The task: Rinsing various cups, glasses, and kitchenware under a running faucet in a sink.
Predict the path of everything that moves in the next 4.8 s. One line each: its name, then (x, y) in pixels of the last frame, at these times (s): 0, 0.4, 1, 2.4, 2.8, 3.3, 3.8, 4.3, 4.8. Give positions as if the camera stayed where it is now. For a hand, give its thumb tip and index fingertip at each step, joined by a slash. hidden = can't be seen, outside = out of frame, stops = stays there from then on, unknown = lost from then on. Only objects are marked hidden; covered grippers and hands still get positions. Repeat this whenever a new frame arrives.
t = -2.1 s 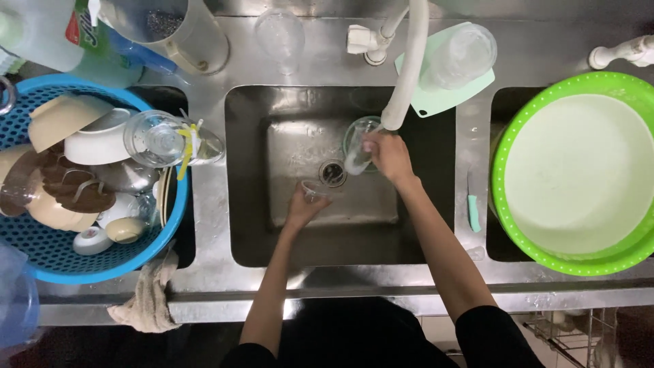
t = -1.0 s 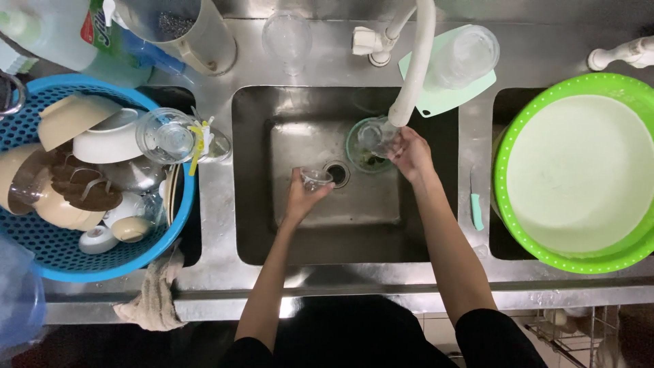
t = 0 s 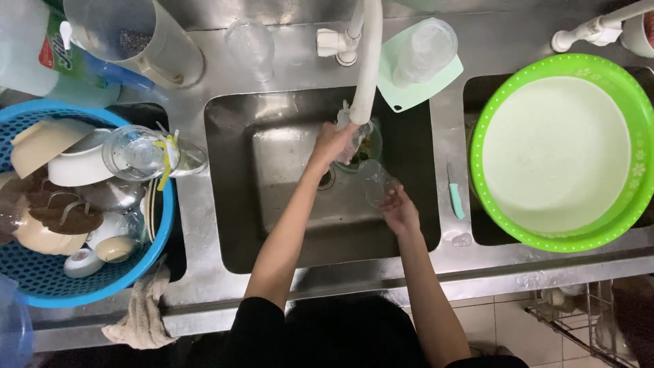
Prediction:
clear plastic cup: (349, 138) (351, 131) (347, 115) (340, 121) (347, 146) (362, 129) (351, 127) (359, 129) (351, 121)
clear plastic cup: (377, 184) (381, 181) (377, 182) (386, 194) (383, 194) (382, 195) (382, 192) (367, 192) (362, 187)
left hand: (357, 118)/(344, 129) (374, 144)/(350, 110) (369, 135)/(347, 103) (362, 132)/(334, 106) (357, 157)/(341, 124) (375, 143)/(350, 106) (376, 131)/(340, 110) (350, 100)/(367, 125) (371, 138)/(352, 94)
right hand: (399, 186)/(394, 189) (403, 185)/(398, 187) (400, 185)/(394, 184) (403, 191)/(396, 188) (401, 191)/(395, 189) (402, 193)/(395, 191) (402, 193)/(394, 190) (393, 190)/(388, 187) (375, 184)/(376, 179)

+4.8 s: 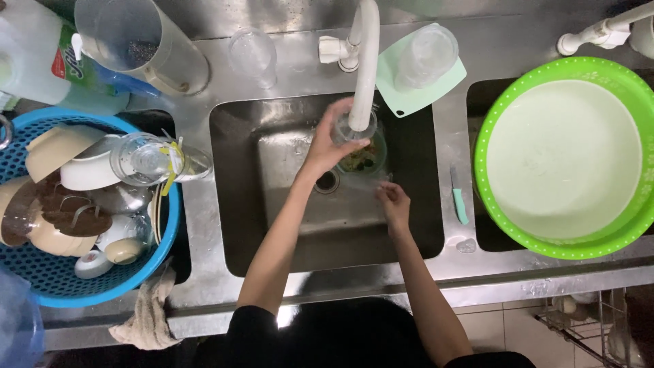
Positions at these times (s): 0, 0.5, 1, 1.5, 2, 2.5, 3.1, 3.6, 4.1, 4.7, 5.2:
clear plastic cup: (353, 126) (343, 118) (357, 138) (350, 151) (310, 197) (308, 210) (305, 207) (335, 154) (338, 143) (282, 194) (285, 209)
clear plastic cup: (366, 191) (370, 197) (370, 199) (376, 176) (350, 131) (354, 136) (341, 146) (386, 157) (381, 178) (330, 166) (394, 174)
left hand: (372, 142)/(353, 99) (367, 137)/(341, 97) (370, 154)/(353, 115) (359, 165)/(345, 128) (318, 211)/(302, 180) (321, 218)/(308, 196) (320, 219)/(302, 192) (351, 169)/(330, 150) (345, 122)/(349, 145) (300, 195)/(280, 181) (273, 195)/(284, 201)
right hand: (378, 188)/(379, 184) (378, 197)/(381, 192) (376, 199)/(379, 194) (367, 189)/(368, 183) (350, 153)/(354, 157) (353, 153)/(355, 147) (361, 137)/(358, 131) (405, 162)/(399, 154) (404, 174)/(401, 168) (334, 139)/(328, 138) (407, 161)/(398, 159)

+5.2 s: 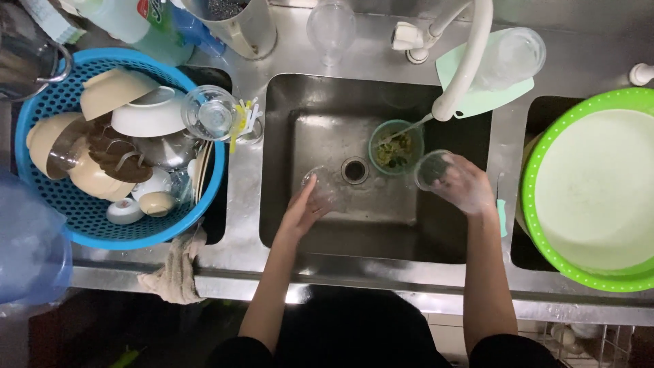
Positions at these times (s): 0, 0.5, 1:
clear plastic cup: (325, 190) (349, 221) (317, 170)
clear plastic cup: (439, 174) (348, 203) (318, 166)
left hand: (318, 174)/(323, 182) (337, 187)/(340, 185) (330, 187)/(297, 139)
right hand: (455, 164)/(447, 160) (358, 203)/(353, 201) (342, 75)/(334, 50)

